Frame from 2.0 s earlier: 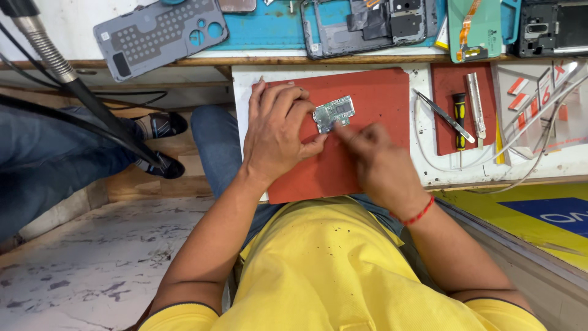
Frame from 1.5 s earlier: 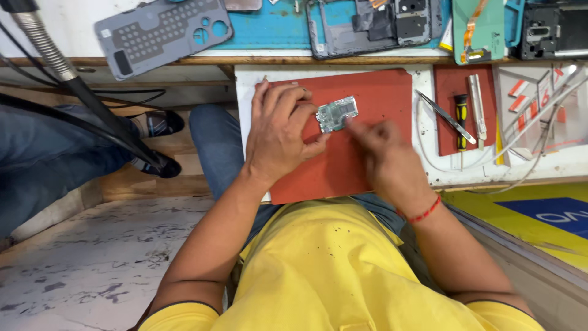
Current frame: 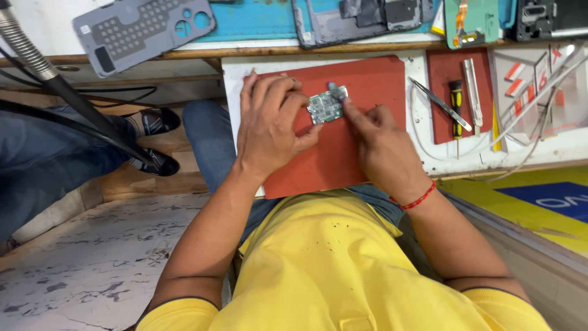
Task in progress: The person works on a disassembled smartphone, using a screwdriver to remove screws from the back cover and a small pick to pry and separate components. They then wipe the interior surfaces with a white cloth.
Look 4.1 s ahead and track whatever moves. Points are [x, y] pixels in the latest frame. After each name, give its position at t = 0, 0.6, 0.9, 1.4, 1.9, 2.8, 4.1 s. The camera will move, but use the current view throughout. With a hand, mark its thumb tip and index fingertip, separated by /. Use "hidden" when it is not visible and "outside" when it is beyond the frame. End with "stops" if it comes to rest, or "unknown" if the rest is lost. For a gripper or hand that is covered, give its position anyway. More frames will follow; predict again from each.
purple and teal toothbrush: [343, 99] [344, 116] [342, 114] [332, 123] [331, 125] [340, 107] [400, 121]
left hand: [317, 131]/[307, 106] [317, 128]/[306, 102] [318, 129]/[307, 103] [321, 134]/[308, 103] [320, 135]/[309, 103] [321, 133]/[308, 106] [327, 131]/[319, 99]
right hand: [367, 140]/[348, 109] [365, 140]/[345, 109] [362, 140]/[345, 110] [357, 149]/[337, 123] [362, 151]/[336, 121] [367, 145]/[346, 113] [402, 135]/[407, 119]

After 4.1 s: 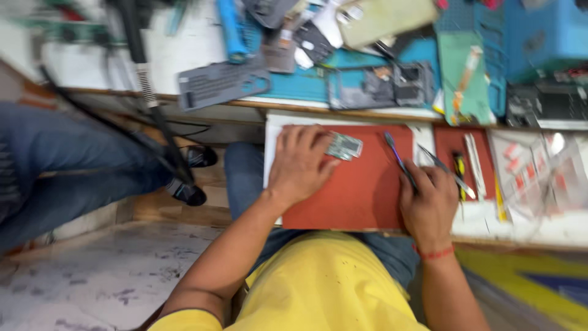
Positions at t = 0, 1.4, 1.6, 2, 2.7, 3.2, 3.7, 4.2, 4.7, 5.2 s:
small green phone circuit board: [345, 146] [330, 145] [330, 145] [330, 145] [330, 145] [330, 145] [347, 152] stops
purple and teal toothbrush: [402, 165] [382, 180] [385, 191] [399, 168] stops
blue electric screwdriver-like tool: [231, 28] [176, 66] [233, 138] [312, 241] [319, 259] [508, 129] [389, 168] [302, 196] [312, 202] [318, 210]
silver utility knife: [475, 165] [475, 165] [475, 165] [475, 165] [475, 165] [475, 165] [475, 165] [475, 165] [471, 150] [485, 183]
left hand: [333, 166]/[328, 139] [168, 81]/[162, 58] [223, 180]/[226, 131] [310, 249]/[323, 247] [315, 256]/[334, 250] [375, 216]/[370, 174] [357, 187]/[346, 141] [301, 181]/[307, 166] [313, 176]/[320, 147] [334, 189]/[343, 169]
right hand: [401, 177]/[406, 163] [373, 204]/[379, 195] [381, 211]/[386, 200] [362, 233]/[337, 213] [376, 220]/[388, 208] [490, 127]/[507, 112] [522, 110]/[567, 81] [312, 218]/[314, 182] [462, 168]/[468, 162] [452, 173]/[456, 170]

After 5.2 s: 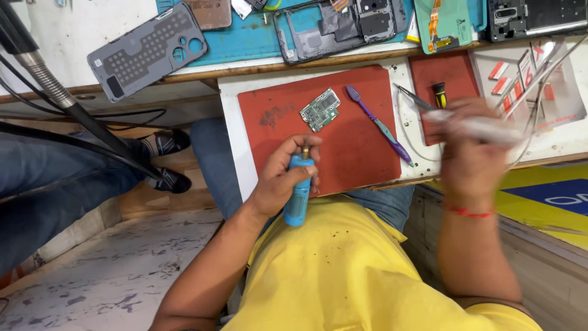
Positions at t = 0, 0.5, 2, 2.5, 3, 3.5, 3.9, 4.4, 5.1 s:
blue electric screwdriver-like tool: [299, 188] [300, 189] [307, 213] [304, 221] [309, 213] [318, 227] [311, 215] [311, 227] [307, 220]
silver utility knife: [478, 127] [354, 177] [337, 154] [394, 148] [344, 168] [406, 133] [345, 175] [362, 175] [349, 178]
left hand: [312, 163]/[318, 138] [313, 149]/[317, 145] [321, 161]/[327, 181] [316, 171]/[325, 193] [321, 163]/[328, 182] [327, 177]/[333, 195] [319, 165]/[325, 184] [325, 178]/[331, 200] [319, 172]/[325, 192]
right hand: [439, 121]/[444, 116] [392, 183]/[340, 149] [338, 148]/[338, 158] [384, 113]/[376, 120] [340, 151]/[336, 162] [401, 101]/[394, 108] [336, 160]/[335, 175] [384, 113]/[371, 131] [341, 142]/[336, 154]

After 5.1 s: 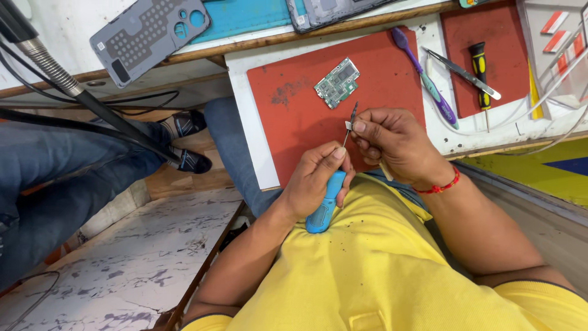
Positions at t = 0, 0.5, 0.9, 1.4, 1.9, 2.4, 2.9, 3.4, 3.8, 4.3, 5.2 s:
blue electric screwdriver-like tool: [326, 200] [334, 210] [324, 193] [325, 195] [319, 198] [316, 184] [324, 183] [328, 188] [327, 192] [334, 194] [325, 187]
silver utility knife: [372, 154] [427, 96] [384, 142] [376, 133] [431, 92] [368, 146] [369, 145] [370, 137] [387, 140] [408, 103] [386, 131]
left hand: [339, 148]/[345, 170] [344, 156]/[351, 179] [326, 142]/[337, 154] [334, 144]/[342, 159] [330, 148]/[338, 161] [326, 137]/[314, 143] [329, 135]/[337, 137] [344, 143]/[345, 148] [341, 143]/[341, 149] [353, 153]/[352, 158] [345, 146]/[344, 152]
right hand: [362, 115]/[357, 128] [449, 14]/[434, 42] [369, 114]/[365, 128] [358, 108]/[358, 124] [426, 25]/[417, 43] [355, 120]/[347, 125] [348, 123]/[345, 137] [366, 102]/[358, 112] [375, 104]/[371, 116] [400, 51]/[391, 66] [385, 60]/[378, 73]

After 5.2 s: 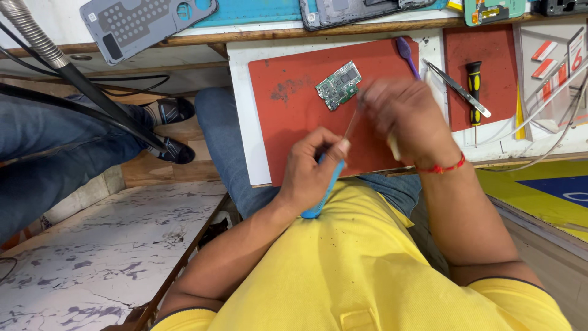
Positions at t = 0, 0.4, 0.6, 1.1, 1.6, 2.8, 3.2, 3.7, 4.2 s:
blue electric screwdriver-like tool: [325, 187] [328, 189] [329, 186] [330, 193] [325, 192] [318, 190] [342, 172] [299, 180] [309, 212]
silver utility knife: [390, 138] [395, 142] [384, 152] [462, 93] [383, 156] hidden [485, 123] [535, 35] [513, 112]
left hand: [349, 148]/[347, 154] [348, 147]/[345, 153] [350, 149]/[348, 154] [349, 156]/[347, 161] [346, 148]/[349, 153] [340, 141]/[338, 148] [339, 175]/[332, 173] [353, 159]/[343, 162] [327, 163]/[333, 170]
right hand: [397, 70]/[389, 81] [392, 106]/[386, 116] [371, 123]/[367, 138] [457, 43]/[445, 59] [367, 125]/[363, 139] [460, 74]/[464, 61] [370, 162]/[365, 153] [493, 83]/[511, 84] [457, 135]/[493, 101]

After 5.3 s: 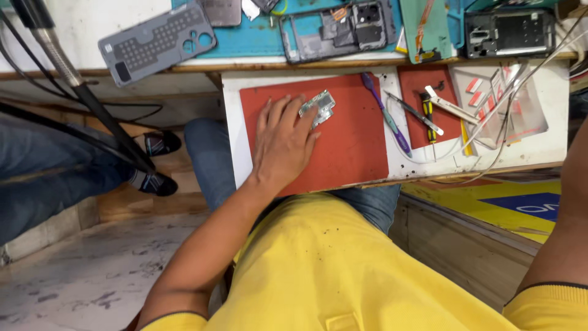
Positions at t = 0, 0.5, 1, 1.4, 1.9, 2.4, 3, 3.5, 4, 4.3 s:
small green phone circuit board: [318, 109] [308, 96] [311, 95] [311, 103] stops
blue electric screwdriver-like tool: hidden hidden hidden [391, 144] [391, 146] [416, 152] [396, 164] [397, 162] [355, 162] [395, 163]
black and silver phone frame: hidden hidden hidden [327, 143] [317, 140] [320, 130] [321, 127] [319, 130] [316, 133] [316, 136]
left hand: [316, 136]/[314, 110] [302, 117]/[303, 105] [303, 125]/[300, 102] [300, 173]/[276, 114] [293, 168]/[286, 119] [289, 157]/[288, 111] [289, 152]/[284, 115] [289, 156]/[282, 116] [288, 162]/[281, 116] [281, 164]/[282, 120]

